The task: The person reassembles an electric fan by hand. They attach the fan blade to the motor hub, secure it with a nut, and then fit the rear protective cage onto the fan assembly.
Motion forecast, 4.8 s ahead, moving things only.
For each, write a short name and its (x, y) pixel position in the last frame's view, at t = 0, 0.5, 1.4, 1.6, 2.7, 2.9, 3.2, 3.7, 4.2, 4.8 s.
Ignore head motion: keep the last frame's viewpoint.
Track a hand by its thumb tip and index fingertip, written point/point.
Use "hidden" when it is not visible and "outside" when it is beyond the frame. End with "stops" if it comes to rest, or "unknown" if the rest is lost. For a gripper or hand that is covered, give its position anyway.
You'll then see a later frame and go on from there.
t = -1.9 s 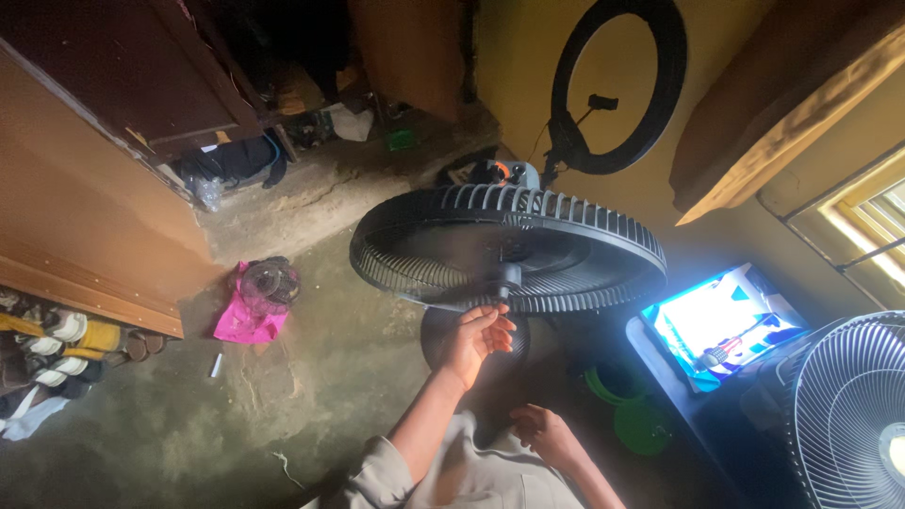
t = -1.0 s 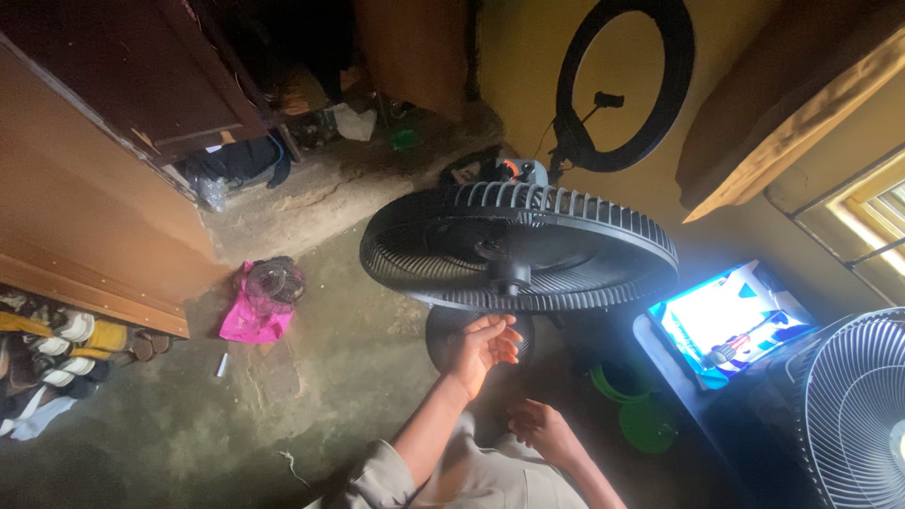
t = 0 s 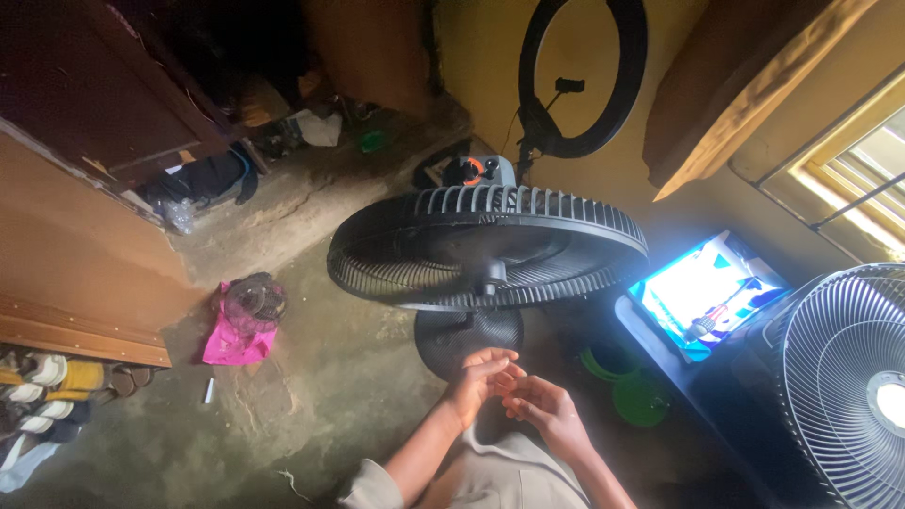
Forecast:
round black front fan grille: (863, 390) (863, 390) (863, 390) (863, 390) (863, 390) (863, 390) (889, 392) outside outside (840, 428)
left hand: (501, 359)/(513, 356) (514, 381)/(531, 375) (522, 393)/(538, 384) (524, 396)/(539, 385) (546, 397)/(560, 384) (565, 407)/(578, 398) (560, 421)/(573, 413) (564, 422)/(576, 416) (619, 421)/(634, 388) (605, 385)/(603, 330)
right hand: (516, 403)/(509, 388) (504, 407)/(498, 392) (507, 409)/(499, 395) (509, 408)/(502, 396) (655, 383)/(658, 373) (759, 416)/(801, 393) (772, 441)/(810, 411) (842, 475)/(849, 469) outside outside

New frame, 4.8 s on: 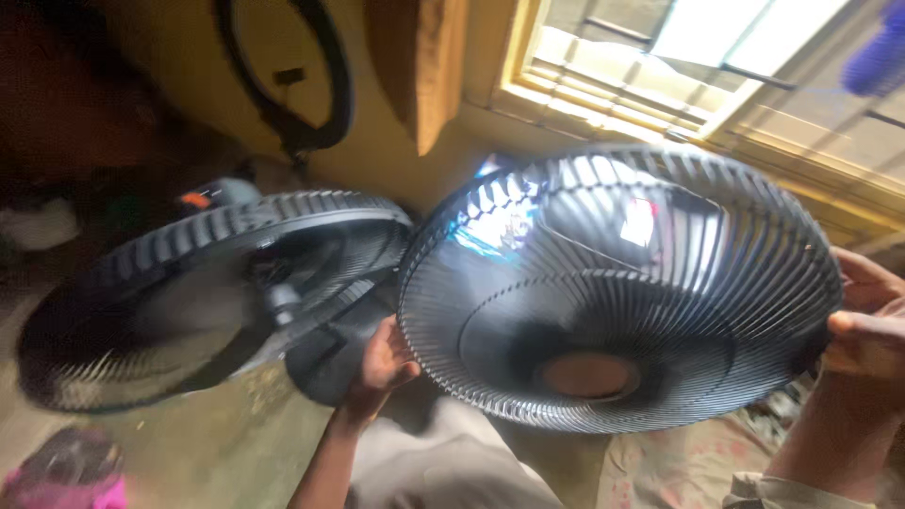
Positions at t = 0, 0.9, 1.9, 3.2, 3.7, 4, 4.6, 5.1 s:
round black front fan grille: (615, 294) (354, 348) (298, 317) (282, 312) (283, 309) (287, 308) (282, 310) (290, 307)
left hand: (415, 369)/(415, 311) outside/(141, 464) (136, 425)/(70, 405) (109, 409)/(58, 375) (107, 410)/(65, 380) (111, 407)/(69, 377) (150, 394)/(38, 360) (158, 386)/(34, 363)
right hand: (833, 322)/(810, 267) (484, 299)/(466, 223) (420, 303)/(426, 264) (405, 302)/(423, 246) (405, 301)/(427, 231) (409, 302)/(413, 229) (408, 305)/(409, 232) (411, 296)/(427, 232)

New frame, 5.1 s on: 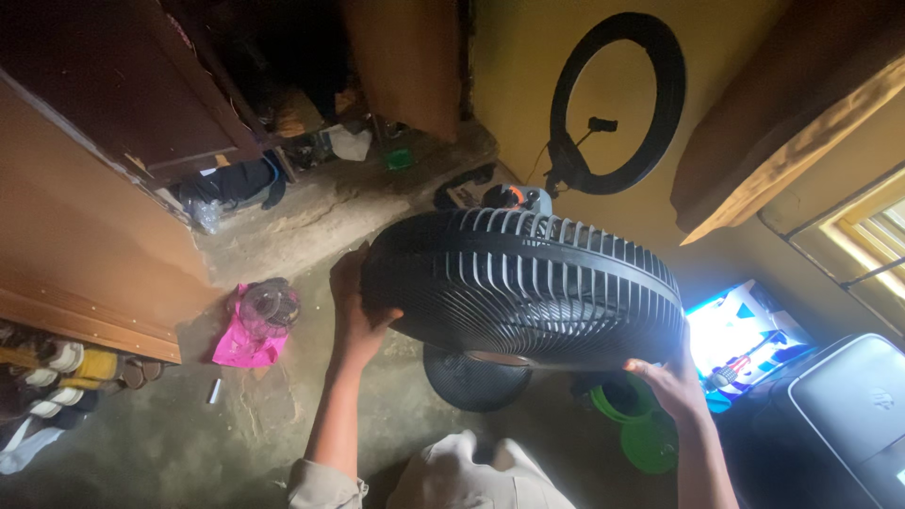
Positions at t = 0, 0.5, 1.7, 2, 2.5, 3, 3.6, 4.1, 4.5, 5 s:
round black front fan grille: (520, 307) (519, 311) (506, 333) (515, 319) (520, 312) (519, 308) (524, 302) (525, 297) (520, 295) (519, 291)
left hand: (415, 311)/(363, 247) (399, 318)/(371, 243) (380, 341)/(356, 296) (377, 325)/(356, 308) (384, 309)/(363, 268) (387, 304)/(370, 265) (421, 313)/(378, 245) (419, 304)/(375, 235) (410, 299)/(377, 230) (424, 306)/(378, 222)
right hand: (626, 363)/(664, 311) (629, 374)/(665, 307) (618, 367)/(662, 322) (628, 361)/(678, 311) (634, 354)/(685, 306) (636, 352)/(686, 303) (643, 342)/(691, 298) (634, 341)/(680, 284) (630, 340)/(682, 276) (627, 345)/(679, 281)

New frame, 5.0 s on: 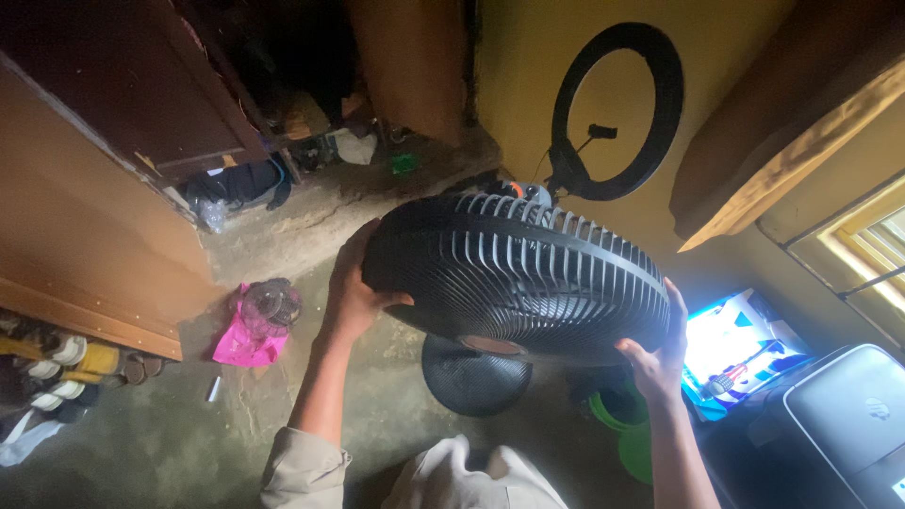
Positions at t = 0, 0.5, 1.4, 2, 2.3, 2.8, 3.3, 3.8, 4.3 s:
round black front fan grille: (512, 291) (516, 294) (516, 294) (522, 296) (524, 306) (522, 319) (522, 311) (518, 301) (519, 296)
black standing fan with rear cage: (519, 211) (521, 212) (524, 213) (528, 216) (528, 220) (528, 232) (530, 229) (527, 222) (529, 215)
left hand: (418, 304)/(374, 221) (413, 300)/(381, 221) (432, 281)/(425, 197) (457, 274)/(438, 200) (465, 294)/(429, 224) (462, 319)/(418, 257) (449, 303)/(413, 242) (442, 287)/(418, 214) (450, 272)/(436, 206)
right hand: (617, 345)/(669, 284) (622, 349)/(667, 283) (615, 354)/(668, 294) (626, 350)/(673, 286) (634, 351)/(668, 287) (638, 356)/(669, 293) (624, 356)/(666, 306) (621, 355)/(666, 314) (621, 352)/(669, 313)

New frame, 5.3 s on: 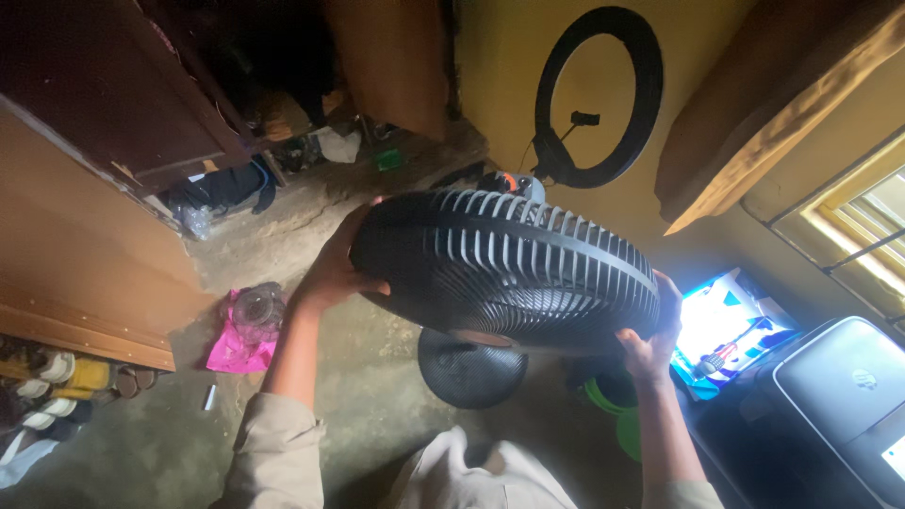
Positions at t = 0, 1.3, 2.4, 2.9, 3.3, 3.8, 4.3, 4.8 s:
round black front fan grille: (502, 287) (519, 297) (512, 294) (512, 299) (506, 301) (494, 306) (493, 304) (500, 303)
black standing fan with rear cage: (509, 206) (515, 215) (512, 213) (509, 222) (502, 220) (492, 228) (494, 223) (499, 222)
left hand: (398, 300)/(377, 196) (474, 294)/(462, 203) (377, 309)/(370, 229) (343, 273)/(361, 249) (356, 303)/(343, 277) (359, 309)/(330, 271) (359, 298)/(337, 266) (388, 320)/(340, 263)
right hand: (621, 335)/(653, 274) (641, 337)/(672, 285) (646, 339)/(664, 279) (652, 336)/(662, 279) (643, 333)/(658, 280) (627, 344)/(644, 292) (626, 340)/(649, 287) (638, 338)/(652, 281)

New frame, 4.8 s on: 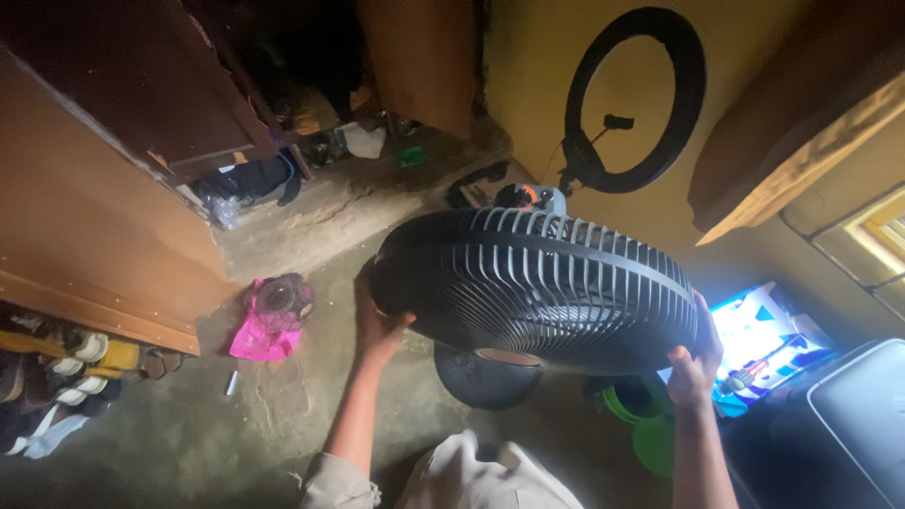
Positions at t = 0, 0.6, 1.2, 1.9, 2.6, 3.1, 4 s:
round black front fan grille: (532, 307) (528, 308) (526, 310) (519, 320) stops
black standing fan with rear cage: (534, 225) (538, 229) (534, 235) (531, 248) (530, 238) (529, 236) (527, 244)
left hand: (417, 319)/(371, 258) (406, 310)/(382, 249) (395, 303)/(386, 274) (381, 302)/(372, 285) (382, 299)/(378, 282) (405, 328)/(392, 289) (419, 335)/(413, 298)
right hand: (676, 352)/(691, 293) (647, 366)/(691, 304) (668, 356)/(678, 301) (638, 374)/(692, 326) (650, 363)/(676, 312) (635, 369)/(668, 312) (609, 372)/(625, 337)

